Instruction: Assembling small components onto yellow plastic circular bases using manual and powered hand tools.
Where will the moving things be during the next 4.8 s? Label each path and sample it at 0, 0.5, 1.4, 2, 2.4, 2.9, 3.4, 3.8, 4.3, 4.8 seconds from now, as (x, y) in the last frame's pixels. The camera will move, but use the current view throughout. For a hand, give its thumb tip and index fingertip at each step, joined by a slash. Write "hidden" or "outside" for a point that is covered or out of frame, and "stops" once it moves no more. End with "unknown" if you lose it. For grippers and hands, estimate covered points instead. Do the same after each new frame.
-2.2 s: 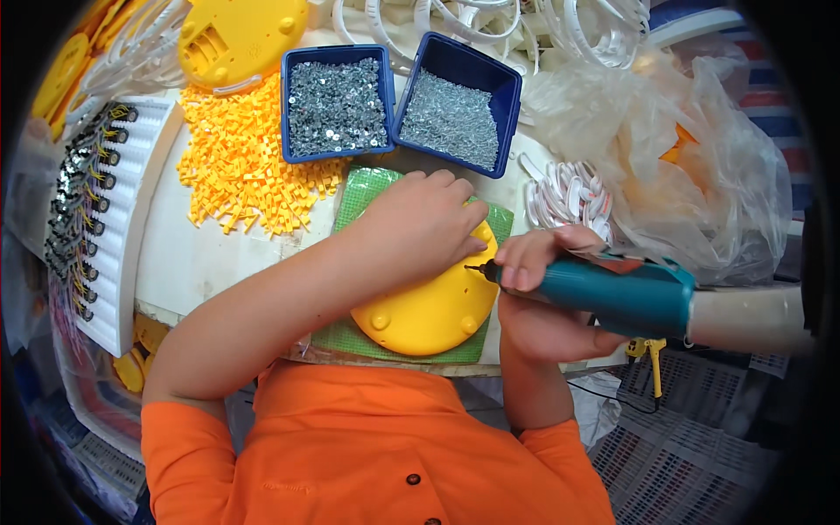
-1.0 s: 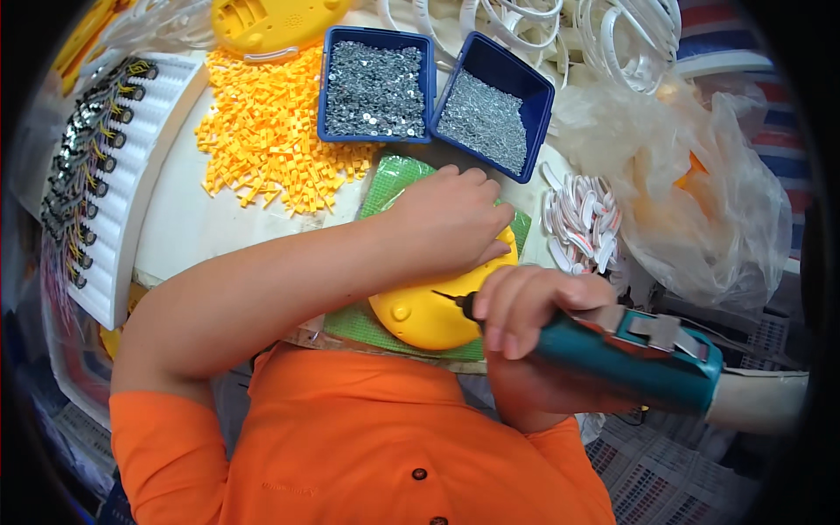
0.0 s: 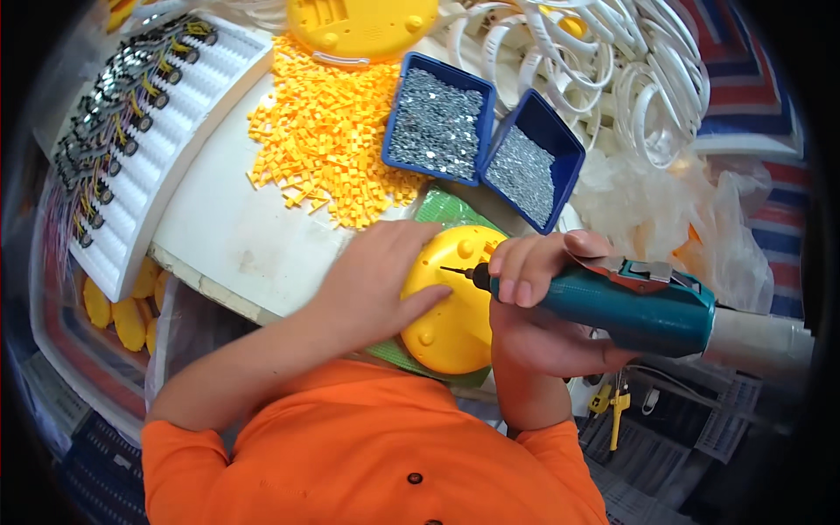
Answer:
teal electric screwdriver: (617, 304) (562, 295) (602, 241) (639, 299) (611, 279) (632, 366) (608, 363) (620, 419) (576, 431) (597, 450)
left hand: (433, 280)/(436, 226) (437, 281)/(435, 218) (476, 249)/(483, 215) (510, 285)/(508, 251) (506, 290)/(501, 253) (503, 316)/(522, 293) (499, 339)/(509, 309) (484, 342)/(504, 316) (458, 355)/(483, 326) (416, 365)/(469, 326)
right hand: (659, 348)/(579, 222) (609, 339)/(491, 244) (637, 276)/(547, 191) (650, 336)/(619, 239) (630, 320)/(587, 232) (631, 402)/(615, 316) (607, 399)/(592, 317) (613, 443)/(604, 363) (576, 441)/(554, 378) (583, 451)/(579, 396)

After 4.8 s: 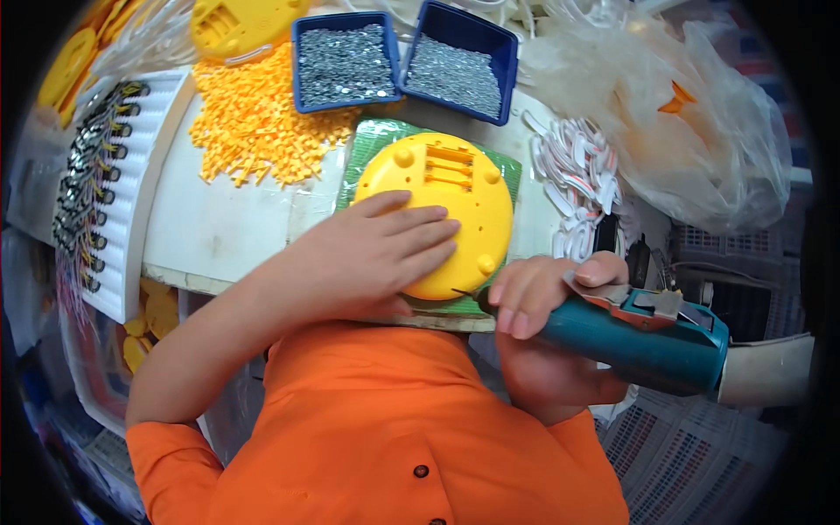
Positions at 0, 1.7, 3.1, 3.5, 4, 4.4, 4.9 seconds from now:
teal electric screwdriver: (627, 339) (634, 49) stops
assembled round yellow toy base: (433, 217) (461, 157) (40, 374) (199, 294) (152, 268) hidden hidden
left hand: (410, 304)/(451, 246) (411, 187)/(424, 125) (56, 421)/(55, 411) (179, 315)/(187, 319) (152, 275)/(156, 276) (99, 343)/(89, 342) (200, 46)/(187, 37)
right hand: (614, 350)/(579, 270) (496, 197)/(521, 149) (444, 171)/(424, 171) (368, 219)/(360, 220) (355, 238)/(346, 239) (359, 242)/(353, 237) (387, 275)/(383, 263)

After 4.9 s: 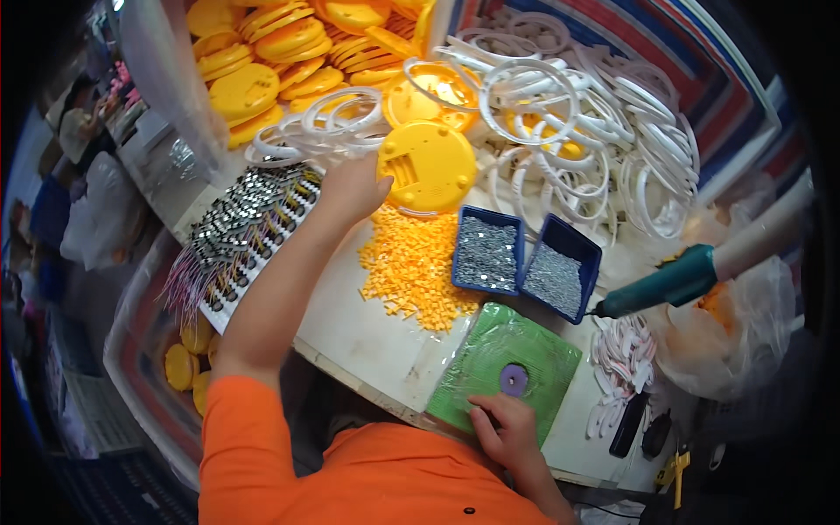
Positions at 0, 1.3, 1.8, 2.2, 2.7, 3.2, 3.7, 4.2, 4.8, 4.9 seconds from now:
round yellow plastic base shell: (427, 167) (503, 392) stops
white plastic gearbox: hidden hidden hidden (498, 297) (527, 386) (507, 383) (510, 383) (504, 384) stops
left hand: (381, 178)/(370, 160) (482, 303)/(493, 283) (465, 161)/(458, 150) (472, 289)/(471, 278) (457, 384)/(467, 354) (482, 401)/(513, 359) (484, 404)/(513, 362) (476, 401)/(505, 367) (485, 410)/(500, 374) (487, 411)/(500, 376)
right hand: (472, 411)/(472, 403) (543, 410)/(553, 382) (554, 410)/(561, 393) (523, 394)/(536, 377) (529, 403)/(538, 392) (506, 400)/(513, 391) (515, 399)/(522, 387) (507, 402)/(516, 392) (568, 333)/(572, 325) (566, 308)/(570, 301)

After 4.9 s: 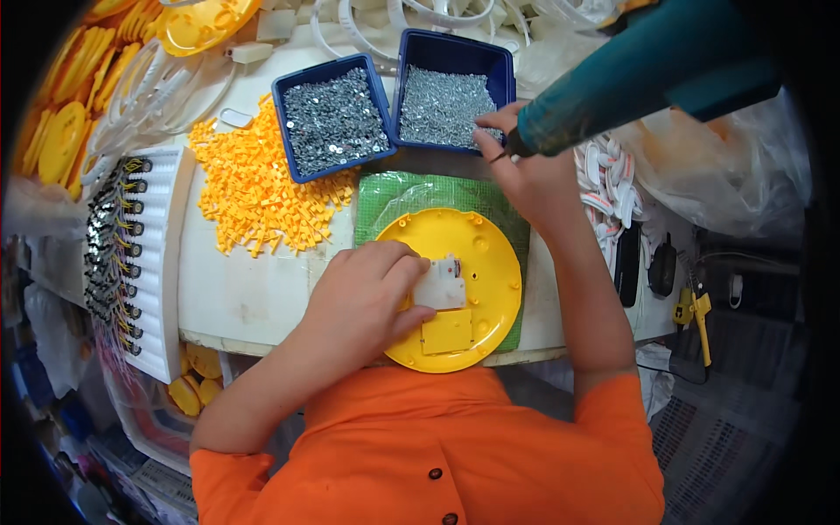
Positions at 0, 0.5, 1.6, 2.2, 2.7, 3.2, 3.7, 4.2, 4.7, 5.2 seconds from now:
teal electric screwdriver: (637, 76) (637, 76) (637, 76) (637, 76) (637, 76) (637, 76) (637, 76) (651, 189) (602, 350) (650, 317)
left hand: (426, 318)/(422, 270) (435, 124)/(431, 109) (415, 232)/(411, 220) (416, 279)/(415, 261) (422, 118)/(417, 105) (430, 128)/(425, 117) (409, 296)/(413, 286) (421, 327)/(426, 295) (462, 320)/(474, 244) (459, 328)/(471, 254)
right hand: (484, 143)/(487, 132) (481, 127)/(480, 120) (469, 311)/(469, 301) (460, 127)/(466, 120) (501, 152)/(504, 144) (458, 264)/(462, 258) (680, 186)/(601, 99) (733, 214)/(586, 118) (596, 316)/(515, 307) (674, 334)/(558, 245)

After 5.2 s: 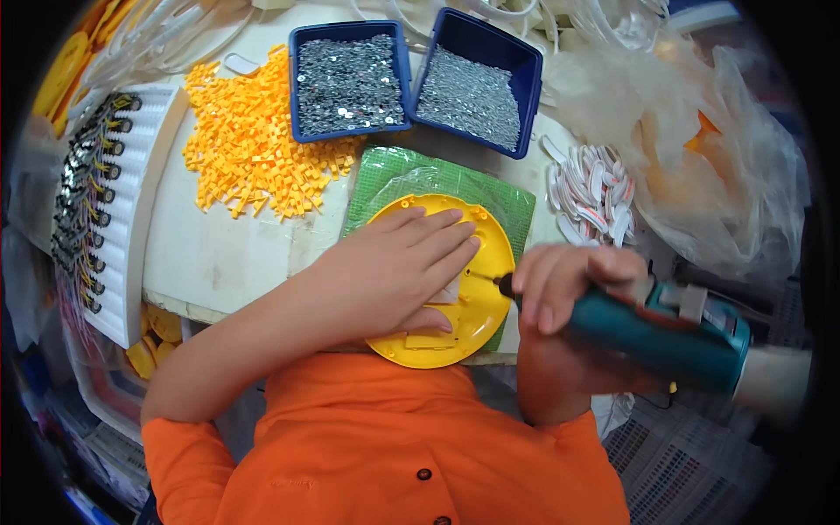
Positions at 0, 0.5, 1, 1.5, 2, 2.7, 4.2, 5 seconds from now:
teal electric screwdriver: (650, 335) (612, 278) (611, 270) (572, 291) (596, 355) (656, 310) (691, 172) (691, 172)
small black speaker with wires: hidden hidden hidden hidden hidden hidden (365, 359) (383, 273)
left hand: (441, 320)/(464, 246) (387, 322)/(408, 296) (389, 320)/(402, 302) (390, 322)/(407, 300) (392, 335)/(402, 302) (399, 329)/(413, 297) (338, 361)/(333, 350) (345, 225)/(345, 203)
right hand: (669, 354)/(580, 252) (648, 289)/(548, 201) (654, 289)/(517, 212) (622, 313)/(479, 249) (589, 341)/(491, 299) (678, 385)/(607, 205) (391, 347)/(361, 324) (393, 286)/(394, 267)

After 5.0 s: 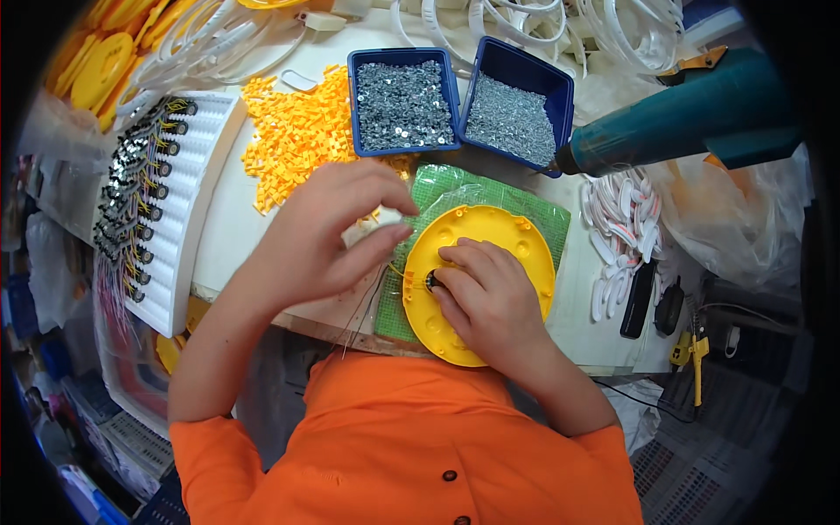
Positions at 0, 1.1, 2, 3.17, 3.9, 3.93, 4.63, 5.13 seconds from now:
teal electric screwdriver: (682, 118) (675, 247) (630, 298) (577, 279) (653, 294) (653, 293) (645, 291) (636, 294)
left hand: (406, 232)/(407, 212) (426, 256)/(428, 243) (447, 298)/(464, 267) (441, 288)/(445, 225) (407, 125)/(403, 113) (408, 131)/(405, 119) (448, 288)/(444, 274) (438, 311)/(436, 276)
right hand: (441, 294)/(444, 276) (694, 300)/(570, 167) (678, 331)/(546, 215) (621, 312)/(477, 218) (696, 331)/(580, 215) (695, 325)/(582, 213) (694, 328)/(558, 192) (690, 326)/(559, 193)

